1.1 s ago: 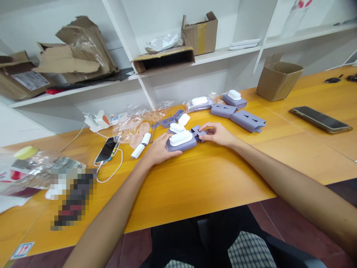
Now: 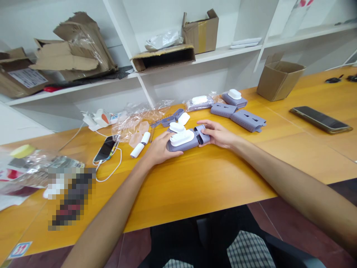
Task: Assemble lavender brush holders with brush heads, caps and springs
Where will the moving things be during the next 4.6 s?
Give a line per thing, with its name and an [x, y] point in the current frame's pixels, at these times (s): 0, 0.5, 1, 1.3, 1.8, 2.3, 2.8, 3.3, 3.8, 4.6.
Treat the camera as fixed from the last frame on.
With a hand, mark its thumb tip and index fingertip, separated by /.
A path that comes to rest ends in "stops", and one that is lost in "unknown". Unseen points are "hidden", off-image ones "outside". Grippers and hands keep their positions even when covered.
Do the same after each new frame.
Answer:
lavender brush holder with white oval mount: [182, 141] [184, 142] [185, 143] [186, 143] [185, 143] [186, 141] [186, 142] [189, 142] [192, 145] [191, 150]
left hand: [183, 152]/[179, 135] [183, 154]/[180, 135] [183, 154]/[181, 135] [184, 154]/[180, 136] [186, 155]/[181, 139] [186, 153]/[181, 138] [186, 153]/[182, 137] [187, 154]/[183, 137] [175, 138]/[180, 137] [172, 143]/[170, 134]
right hand: [200, 131]/[197, 124] [197, 135]/[197, 128] [197, 136]/[197, 128] [196, 136]/[197, 128] [199, 150]/[194, 131] [197, 150]/[195, 129] [197, 152]/[195, 130] [197, 152]/[193, 132] [202, 154]/[194, 133] [204, 128]/[200, 128]

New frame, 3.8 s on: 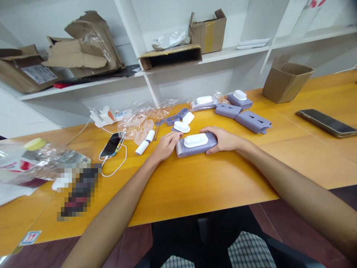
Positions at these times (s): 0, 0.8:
left hand: [180, 137]/[185, 136] [177, 141]/[175, 133]
right hand: [206, 154]/[199, 133] [209, 128]/[205, 127]

